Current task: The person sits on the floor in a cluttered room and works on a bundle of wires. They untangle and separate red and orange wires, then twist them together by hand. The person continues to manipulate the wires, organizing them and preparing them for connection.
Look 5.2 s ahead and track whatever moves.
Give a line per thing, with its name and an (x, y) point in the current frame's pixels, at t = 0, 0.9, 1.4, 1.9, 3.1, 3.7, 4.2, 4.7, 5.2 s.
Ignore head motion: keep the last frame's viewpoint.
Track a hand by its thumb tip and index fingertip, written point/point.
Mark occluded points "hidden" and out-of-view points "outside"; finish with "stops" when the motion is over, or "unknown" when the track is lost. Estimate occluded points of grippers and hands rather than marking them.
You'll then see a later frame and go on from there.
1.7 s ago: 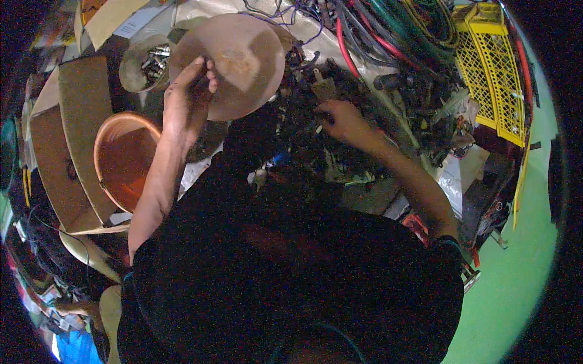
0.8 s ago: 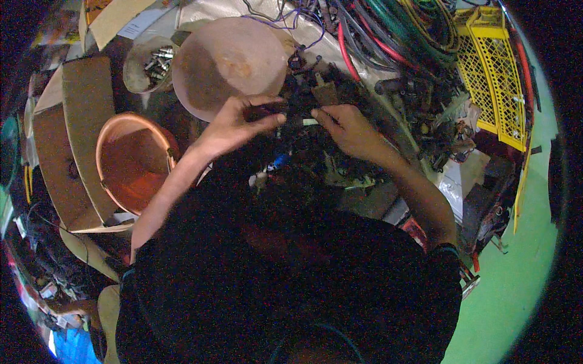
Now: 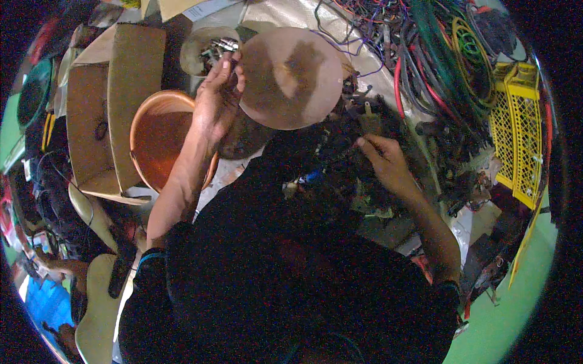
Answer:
white spark plug: hidden hidden (316, 147) (316, 146) (249, 58) hidden hidden hidden hidden
flat angled metal bracket: (379, 213) (379, 213) (379, 213) (379, 213) (379, 213) (379, 213) (379, 213) (379, 213) (370, 175)
left hand: (226, 63)/(233, 55) (294, 92)/(300, 89) (295, 96)/(301, 94) (301, 102)/(307, 99) (237, 70)/(245, 69) (244, 66)/(253, 66) (389, 138)/(384, 136) (379, 152)/(377, 150) (377, 151)/(375, 147)
right hand: (361, 142)/(361, 148) (325, 146)/(315, 134) (329, 146)/(323, 136) (329, 147)/(326, 137) (346, 147)/(347, 137) (391, 192)/(393, 189) (411, 208)/(416, 206) (362, 217)/(368, 212) (368, 194)/(378, 177)

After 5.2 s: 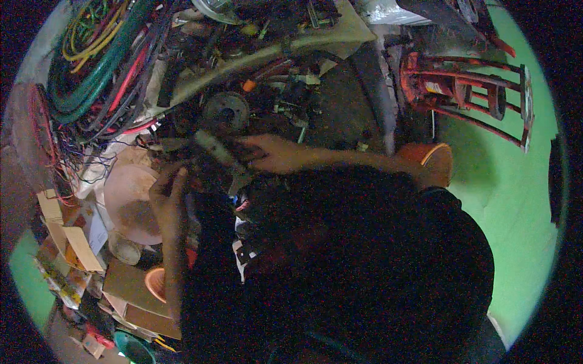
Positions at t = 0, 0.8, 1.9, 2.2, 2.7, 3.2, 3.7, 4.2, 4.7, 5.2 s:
white spark plug: hidden hidden (230, 150) (178, 190) (117, 249) hidden hidden hidden hidden hidden
white spark plug: hidden hidden hidden hidden hidden hidden (306, 135) (306, 134) (208, 176) (176, 207)
left hand: (183, 169)/(186, 161) (176, 179)/(179, 171) (195, 181)/(193, 168) (173, 202)/(171, 194) (120, 253)/(120, 245) (129, 226)/(128, 216) (154, 191)/(153, 182) (160, 196)/(159, 189) (183, 209)/(176, 192) (168, 221)/(168, 213)
right hand: (260, 149)/(247, 129) (295, 110)/(281, 92) (242, 164)/(245, 147) (200, 195)/(190, 173) (221, 165)/(218, 156) (307, 130)/(307, 120) (306, 120)/(309, 106) (302, 118)/(312, 110) (219, 183)/(210, 163) (199, 203)/(182, 186)

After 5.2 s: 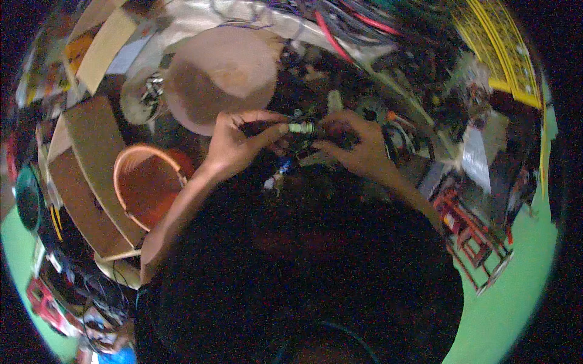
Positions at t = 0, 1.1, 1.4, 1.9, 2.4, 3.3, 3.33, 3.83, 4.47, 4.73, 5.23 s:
white spark plug: hidden hidden hidden hidden hidden hidden hidden hidden (436, 270) (452, 320) outside
left hand: (283, 129)/(284, 123) (167, 30)/(178, 28) unknown
right hand: (319, 148)/(324, 122) (402, 132)/(403, 119) (513, 168)/(518, 152) (407, 165)/(409, 151) (349, 162)/(352, 157) (350, 148)/(354, 143) (347, 148)/(352, 143) (352, 153)/(362, 149) (480, 258)/(472, 219) (458, 325)/(493, 283) (454, 353)/(495, 319)

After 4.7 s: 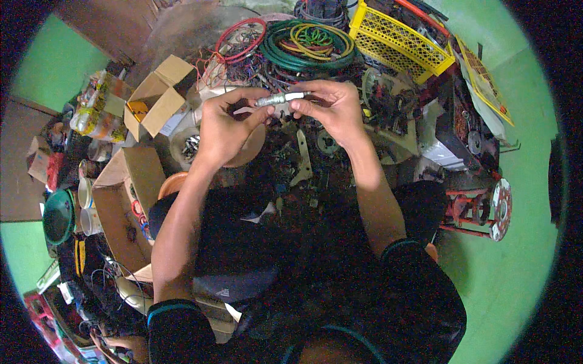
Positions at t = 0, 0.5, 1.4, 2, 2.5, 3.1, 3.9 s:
white spark plug: (281, 98) (276, 97) (205, 85) hidden hidden hidden hidden
long orange wire: (210, 68) (210, 68) (210, 68) (210, 68) (210, 68) (210, 59) (205, 48)
left hand: (268, 112)/(266, 98) (260, 108)/(256, 97) (183, 86)/(184, 85) (169, 138)/(167, 141) (168, 111)/(168, 112) (215, 70)/(200, 59) (184, 37)/(185, 32)
right hand: (295, 103)/(294, 92) (296, 104)/(296, 91) (288, 101)/(285, 93) (275, 110)/(276, 106) (320, 86)/(321, 80) (340, 106)/(342, 100) (346, 101)/(345, 95)

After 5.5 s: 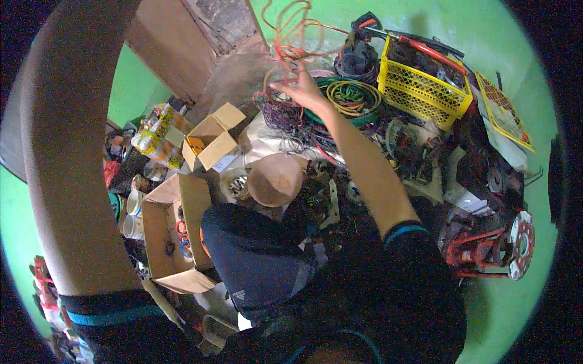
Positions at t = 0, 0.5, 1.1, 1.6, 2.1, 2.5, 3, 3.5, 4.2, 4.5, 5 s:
long orange wire: (291, 41) (343, 23) (311, 24) (295, 5) (326, 31) (347, 93) (321, 120) (338, 144) (345, 80) (329, 115) (335, 99)
coiled red cable: (281, 80) hidden hidden hidden (281, 97) (281, 97) hidden hidden hidden hidden hidden
tangle of thin dark wires: (282, 114) (291, 104) (290, 102) (288, 112) stops
right hand: (276, 84)/(293, 61) (300, 8)/(301, 15) (303, 50)/(306, 44) outside (302, 6)/(308, 9) (342, 134)/(341, 135) (464, 143)/(460, 142) (431, 86)/(423, 83) (480, 103)/(481, 104) (429, 96)/(427, 97) (363, 126)/(363, 129)

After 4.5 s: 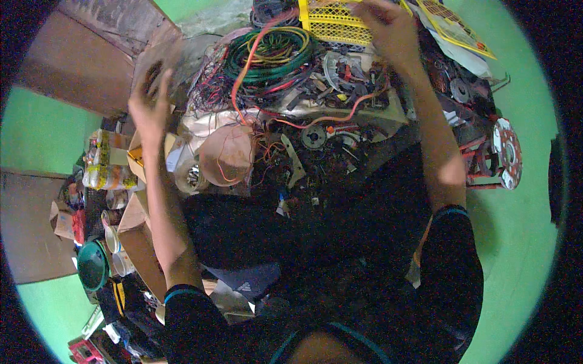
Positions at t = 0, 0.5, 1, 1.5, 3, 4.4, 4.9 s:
long orange wire: (244, 73) (237, 53) (65, 68) (270, 49) (204, 53) (262, 70) (243, 94)
left hand: (172, 78)/(160, 68) (163, 59)/(163, 55) (25, 135)/(27, 134) (212, 68)/(190, 38) (143, 93)/(143, 80) (241, 107)/(249, 104) (228, 95)/(231, 90)
right hand: (355, 13)/(354, 14) (286, 70)/(288, 73) (360, 10)/(357, 11) (308, 45)/(317, 52) (338, 55)/(345, 63) (316, 49)/(311, 45) (280, 103)/(269, 93)

